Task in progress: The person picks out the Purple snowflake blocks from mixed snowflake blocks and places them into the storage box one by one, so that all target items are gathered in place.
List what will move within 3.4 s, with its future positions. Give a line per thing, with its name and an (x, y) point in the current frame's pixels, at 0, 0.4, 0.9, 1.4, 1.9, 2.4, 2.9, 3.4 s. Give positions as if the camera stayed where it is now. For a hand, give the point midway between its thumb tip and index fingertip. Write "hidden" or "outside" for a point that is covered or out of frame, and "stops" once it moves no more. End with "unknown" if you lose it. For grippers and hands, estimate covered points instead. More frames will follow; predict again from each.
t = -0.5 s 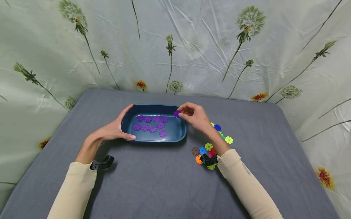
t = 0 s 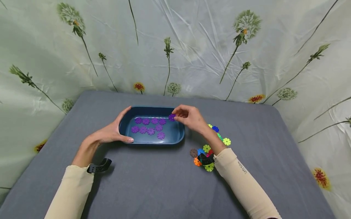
purple snowflake block: (172, 117) (172, 118) (170, 118) (167, 123) (166, 124) (168, 128) stops
right hand: (171, 117) (171, 117) (169, 118) (166, 122) (165, 123) (166, 124) (166, 122) (169, 119)

